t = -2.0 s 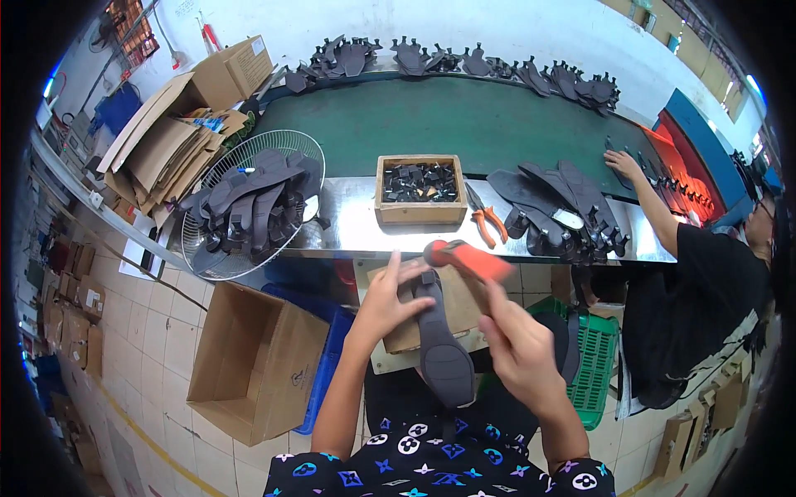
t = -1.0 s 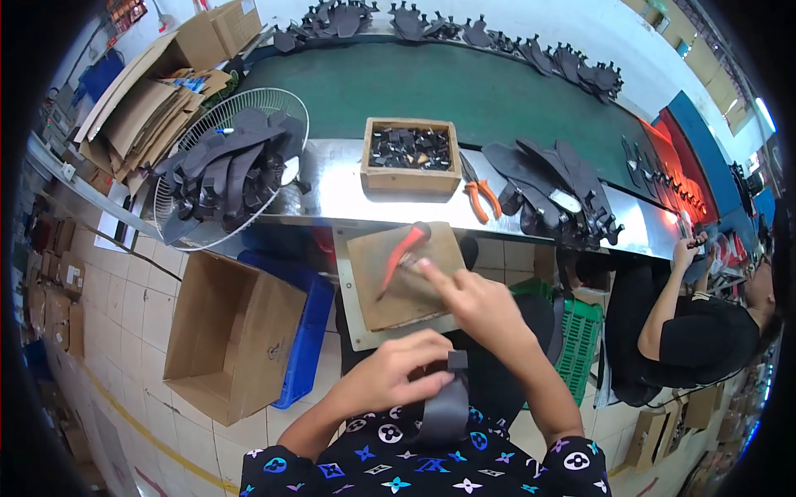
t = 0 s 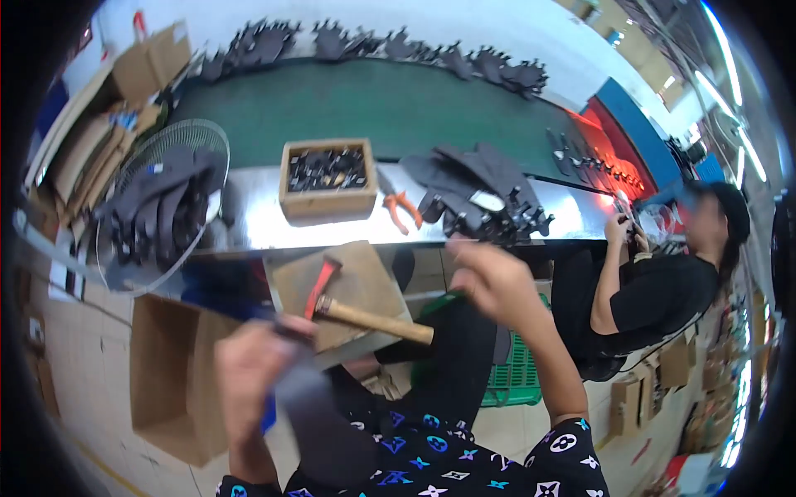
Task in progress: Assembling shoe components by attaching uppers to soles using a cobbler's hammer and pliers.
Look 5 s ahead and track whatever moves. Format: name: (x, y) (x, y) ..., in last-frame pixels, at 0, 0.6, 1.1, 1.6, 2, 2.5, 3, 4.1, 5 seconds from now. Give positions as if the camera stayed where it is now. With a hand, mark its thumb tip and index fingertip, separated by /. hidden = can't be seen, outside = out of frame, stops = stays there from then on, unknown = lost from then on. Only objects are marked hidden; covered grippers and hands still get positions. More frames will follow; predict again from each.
red-headed hammer with wooden handle: (348, 314) (348, 314) (338, 299) (527, 387) (492, 362) (498, 290) (417, 247) (371, 266) (490, 329)
dark heeled shoe sole: hidden (510, 130) (327, 395) (379, 328) (379, 328) (379, 328) (341, 318) (361, 343) (357, 339)
small black heel tip: hidden hidden hidden hidden hidden (386, 270) (382, 273) (342, 276) (338, 277)
left hand: (282, 343)/(303, 333) (248, 264)/(187, 212) (306, 311)/(314, 298) (315, 212)/(303, 183) (312, 166)/(313, 163) (365, 280)/(378, 282) (331, 253)/(313, 231) (341, 288)/(337, 268) (344, 308)/(300, 243)
right hand: (455, 280)/(458, 249) (539, 174)/(545, 149) (370, 334)/(371, 285) (499, 380)/(499, 373) (475, 362)/(474, 358) (451, 316)/(445, 281) (385, 289)/(387, 269) (369, 283)/(371, 257) (417, 354)/(419, 333)

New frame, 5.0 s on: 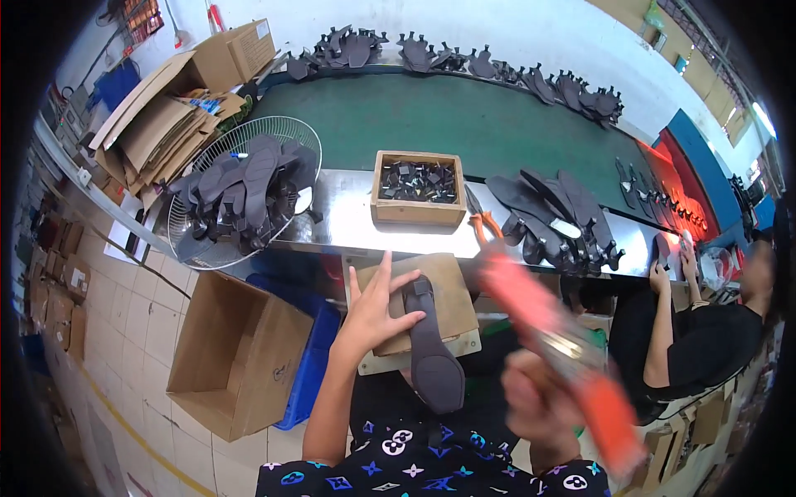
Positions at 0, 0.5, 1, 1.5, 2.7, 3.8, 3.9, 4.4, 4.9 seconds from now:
red-headed hammer with wooden handle: (556, 354) (433, 302) (429, 321) (429, 321) (429, 321) (549, 397) (559, 416) (546, 374) (507, 245)
dark heeled shoe sole: (430, 348) (444, 424) (423, 490) outside hidden hidden hidden hidden hidden
dark heeled shoe sole: hidden hidden hidden hidden (575, 210) (413, 319) stops
small black heel tip: (422, 287) (456, 383) (489, 457) (498, 489) hidden hidden hidden hidden hidden
left hand: (422, 317)/(389, 250) (450, 402)/(455, 391) (468, 463)/(481, 472) outside (228, 214)/(187, 212) (418, 249)/(388, 212) (412, 199)/(418, 190) (420, 178)/(423, 175) (432, 245)/(446, 238)
right hand: (486, 369)/(491, 349) (449, 325)/(446, 296) (497, 464)/(483, 445) (496, 495)/(489, 471) (591, 233)/(592, 231) (529, 404)/(530, 401) (533, 410)/(535, 402) (523, 373)/(523, 366) (476, 256)/(479, 238)

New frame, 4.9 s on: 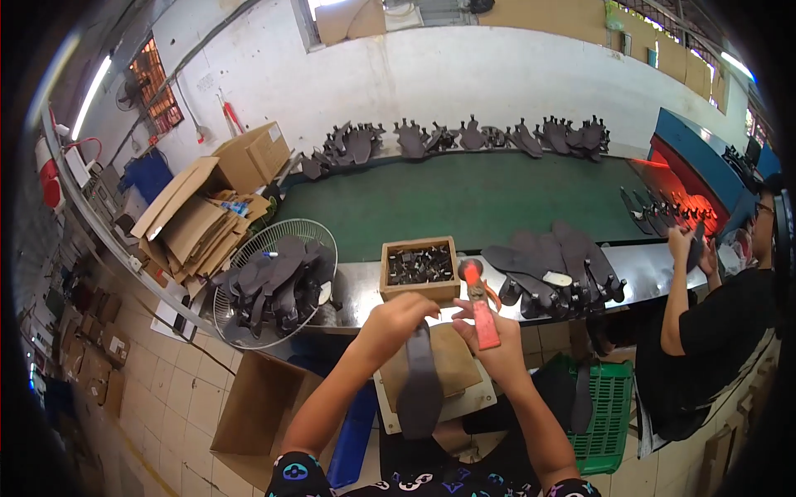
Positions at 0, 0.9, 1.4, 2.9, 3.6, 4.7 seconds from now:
red-headed hammer with wooden handle: (480, 308) (436, 331) (455, 322) (465, 340) (435, 375) (435, 375)
dark heeled shoe sole: (420, 379) (431, 401) (429, 403) (428, 415) outside outside
small black heel tip: hidden (426, 344) (427, 349) (428, 376) outside (477, 458)
left hand: (423, 318)/(433, 311) (429, 357)/(423, 346) (426, 360)/(426, 344) (425, 386)/(429, 373) outside (469, 481)/(479, 496)
right hand: (455, 322)/(459, 306) (435, 344)/(435, 334) (452, 349)/(453, 322) (465, 364)/(462, 324) outside/(482, 487) (472, 440)/(469, 395)

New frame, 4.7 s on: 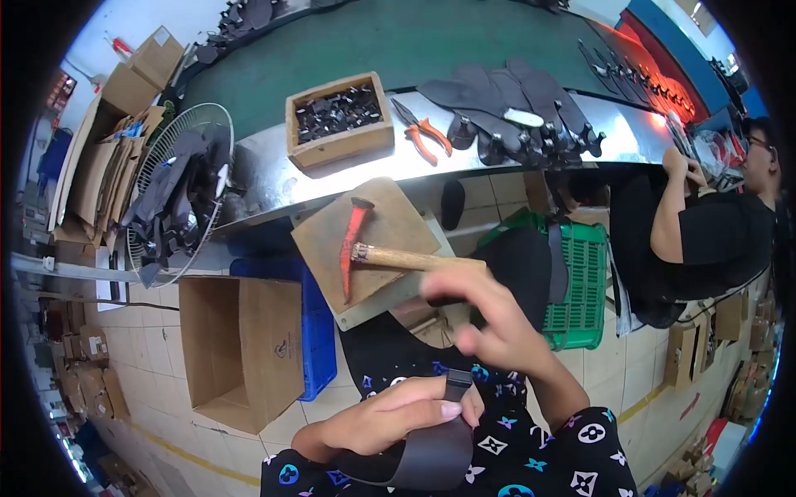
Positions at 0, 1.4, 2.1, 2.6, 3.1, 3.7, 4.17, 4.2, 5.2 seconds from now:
red-headed hammer with wooden handle: (386, 257) (335, 289) (437, 199) (369, 257) (369, 257) (369, 257) (369, 257) (369, 257) (561, 318)
dark heeled shoe sole: (423, 454) (406, 281) (416, 313) (440, 459) (446, 489) hidden hidden hidden hidden
small black heel tip: (459, 376) (361, 218) (398, 268) (464, 391) (503, 433) hidden hidden hidden hidden
left hand: (455, 414)/(471, 428) (377, 244)/(350, 208) (396, 289)/(393, 274) (448, 420)/(465, 404) (476, 461)/(483, 455) (118, 247)/(95, 262) (339, 183)/(285, 126) (363, 176)/(312, 110) (308, 124)/(303, 123)
right hand: (449, 357)/(434, 283) (478, 327)/(482, 308) (459, 237)/(461, 213) (479, 408)/(446, 380) (500, 455)/(480, 424) (529, 120)/(546, 101) (446, 88)/(434, 73) (417, 111)/(397, 94) (532, 332)/(527, 324)

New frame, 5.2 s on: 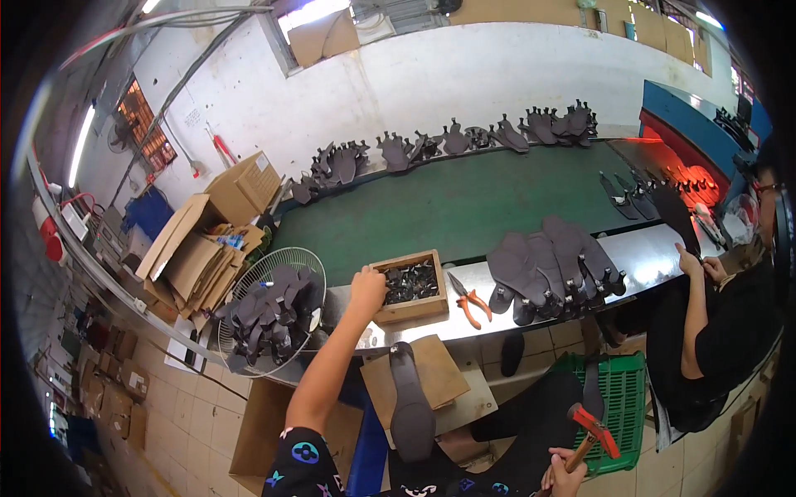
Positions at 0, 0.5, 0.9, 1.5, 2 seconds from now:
red-headed hammer with wooden handle: (587, 442) (568, 398) (526, 363) (615, 414) (541, 364)
left hand: (385, 283)/(381, 281) (389, 281)/(388, 274) (402, 311)/(398, 306) (401, 281)/(403, 273) (432, 359)/(434, 352)
right hand: (554, 456)/(551, 450) (533, 410)/(530, 403) (495, 375)/(489, 361) (579, 407)/(561, 414) (492, 384)/(488, 361)

